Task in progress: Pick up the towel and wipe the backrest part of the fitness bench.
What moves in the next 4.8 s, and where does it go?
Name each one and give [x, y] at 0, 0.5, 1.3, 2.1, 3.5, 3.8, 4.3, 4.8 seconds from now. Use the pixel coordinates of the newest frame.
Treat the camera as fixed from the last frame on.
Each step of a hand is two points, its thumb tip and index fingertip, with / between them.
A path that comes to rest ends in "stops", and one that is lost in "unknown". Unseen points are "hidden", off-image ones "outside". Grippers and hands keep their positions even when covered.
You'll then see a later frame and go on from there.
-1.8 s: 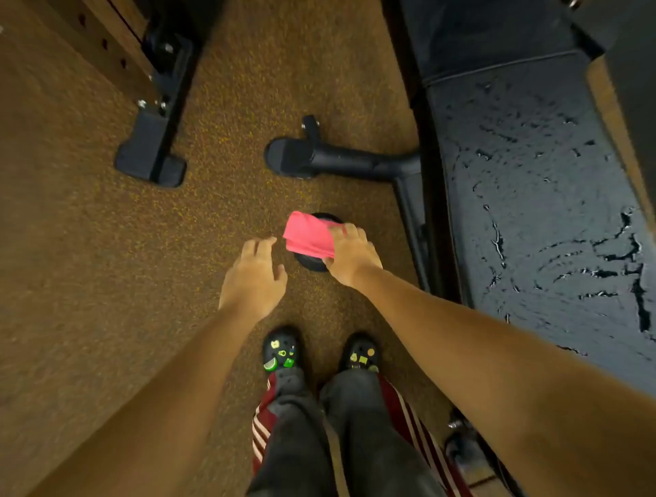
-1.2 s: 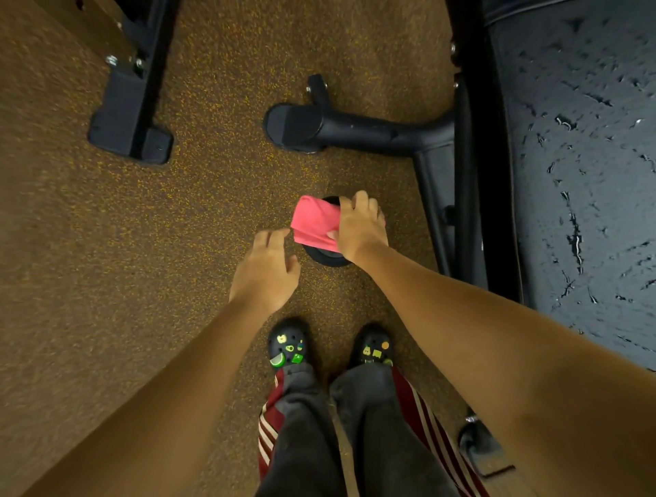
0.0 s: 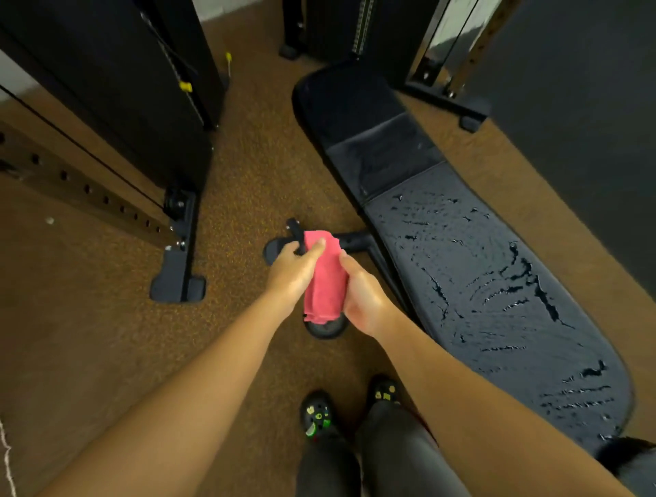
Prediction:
pink towel: [325, 277] [387, 164] [372, 96] [364, 76] [351, 77] [359, 69] stops
left hand: [327, 234]/[303, 239] [399, 160]/[381, 121] [375, 86]/[364, 96] [317, 83]/[312, 73] [327, 125]/[320, 77] stops
right hand: [338, 255]/[322, 253] [394, 165]/[375, 135] [354, 116]/[377, 66] [362, 71]/[372, 66] [351, 88]/[352, 68] [356, 73]/[365, 57] [359, 72]/[362, 56] [368, 81]/[363, 58]

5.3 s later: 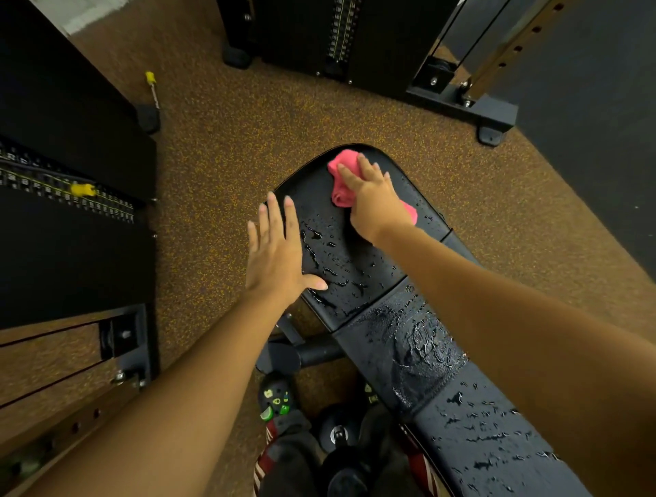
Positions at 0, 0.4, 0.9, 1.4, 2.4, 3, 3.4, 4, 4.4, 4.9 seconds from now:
pink towel: [347, 182] [308, 219] [314, 234] [313, 256] [301, 240] [308, 263] [315, 258] [334, 284] [314, 257] [327, 257]
left hand: [331, 282]/[283, 195] [324, 280]/[251, 222] [307, 261]/[283, 237] [325, 233]/[314, 209] [297, 248]/[292, 221] [301, 274]/[301, 247] [310, 271]/[308, 246] [326, 303]/[326, 277] [308, 261]/[305, 234] [322, 261]/[321, 234]
right hand: [363, 202]/[343, 155] [327, 234]/[292, 197] [322, 230]/[308, 190] [343, 201]/[286, 233] [401, 207]/[420, 182] [401, 208]/[419, 182] [404, 205]/[420, 183] [402, 208]/[420, 184] [403, 209]/[421, 185] [404, 213]/[421, 186]

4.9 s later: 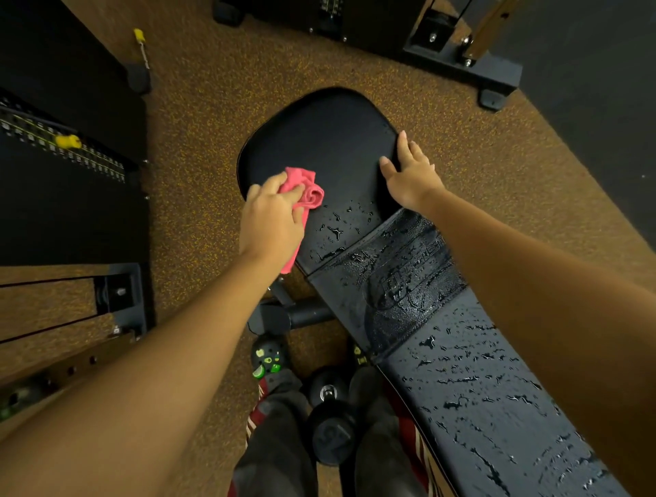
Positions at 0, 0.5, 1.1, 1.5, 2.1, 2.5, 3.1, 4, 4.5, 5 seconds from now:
pink towel: [302, 201] [319, 220] [350, 244] [430, 168] [392, 135] [395, 142] [390, 211] [351, 237] [352, 246] [351, 253]
left hand: [296, 203]/[297, 177] [310, 219]/[313, 194] [348, 220]/[348, 209] [316, 218]/[296, 160] [304, 239]/[291, 160] [304, 240]/[292, 159] [306, 237]/[294, 160] [287, 251]/[279, 168] [289, 262]/[236, 189] [283, 252]/[249, 189]
right hand: [382, 157]/[402, 132] [385, 158]/[403, 133] [342, 231]/[331, 221] [419, 144]/[420, 135] [404, 143]/[389, 117] [414, 146]/[399, 122] [381, 224]/[373, 209] [324, 257]/[311, 232] [331, 273]/[311, 249] [329, 282]/[308, 260]

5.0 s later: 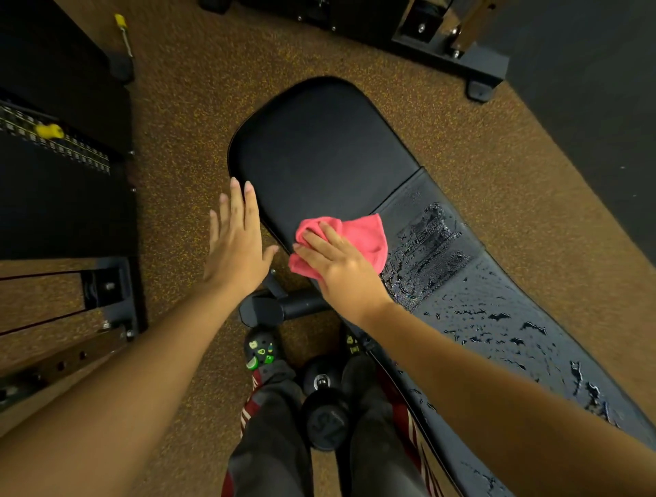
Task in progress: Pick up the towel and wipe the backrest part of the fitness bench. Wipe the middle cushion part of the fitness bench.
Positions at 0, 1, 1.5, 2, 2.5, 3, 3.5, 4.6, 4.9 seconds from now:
pink towel: [343, 242] [342, 256] [367, 291] [381, 303] [404, 276] [431, 184] [420, 193] [385, 224] [374, 233]
left hand: [276, 242]/[241, 178] [378, 249]/[357, 246] [368, 264]/[386, 270] [367, 255]/[361, 264] [386, 213]/[365, 196] [323, 255]/[315, 173] [322, 255]/[315, 174] [327, 226]/[315, 176] [317, 210]/[315, 176]
right hand: [322, 271]/[301, 250] [416, 224]/[343, 224] [377, 268]/[401, 232] [378, 273]/[365, 268] [416, 238]/[380, 243] [426, 187]/[435, 180] [417, 196]/[421, 177] [378, 231]/[377, 209] [369, 243]/[365, 220]

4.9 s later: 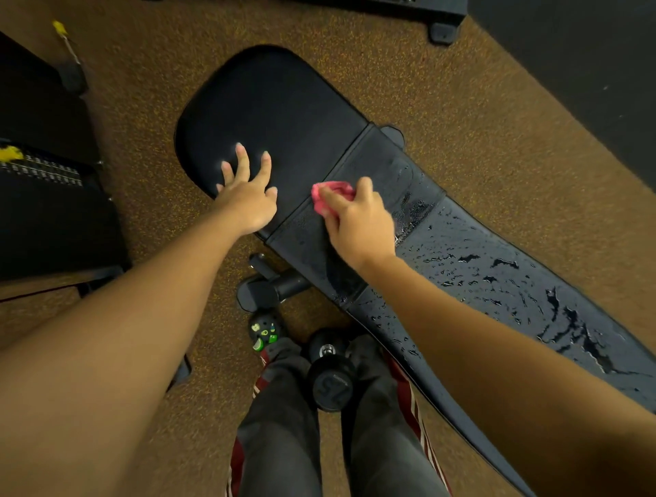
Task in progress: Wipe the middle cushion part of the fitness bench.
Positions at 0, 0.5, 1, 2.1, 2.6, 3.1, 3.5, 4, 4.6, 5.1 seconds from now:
pink towel: [331, 197] [297, 208] [304, 229] [329, 254] [353, 241] [372, 212] [398, 186] [402, 163] [407, 212] [419, 184]
left hand: [272, 184]/[265, 150] [271, 184]/[264, 150] [271, 185]/[265, 150] [300, 224]/[266, 152] [327, 253]/[336, 173] [321, 253]/[339, 173] stops
right hand: [327, 208]/[321, 186] [299, 223]/[291, 201] [308, 249]/[295, 226] [329, 275]/[317, 251] [351, 260]/[344, 234] [366, 228]/[362, 207] [388, 190]/[390, 168] [390, 169]/[398, 144] [393, 221]/[397, 196] [414, 167]/[421, 155]

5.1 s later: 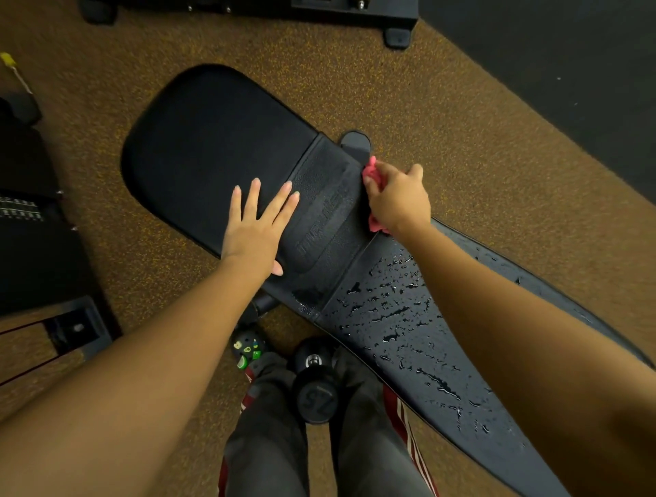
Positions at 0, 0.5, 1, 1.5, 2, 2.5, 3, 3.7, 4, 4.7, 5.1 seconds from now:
pink towel: [374, 190] [332, 248] [345, 181] [342, 193] [295, 275] [314, 294] [317, 302] [344, 402] [355, 396] [421, 235] [399, 244]
left hand: [287, 268]/[295, 186] [345, 231]/[341, 205] [354, 165]/[351, 130] [340, 184]/[348, 156] [304, 292]/[293, 264] [310, 310]/[305, 283] [316, 322]/[313, 291] [343, 387]/[327, 374] [354, 376]/[348, 374] [304, 302]/[322, 234] [302, 306]/[319, 230]
right hand: [366, 174]/[373, 161] [366, 208]/[319, 217] [404, 164]/[395, 162] [386, 194]/[388, 180] [384, 197]/[388, 178] [380, 200]/[388, 178] [376, 206]/[389, 178] [362, 360]/[392, 314] [355, 386]/[345, 355] [417, 231]/[434, 192] [393, 258]/[401, 219]

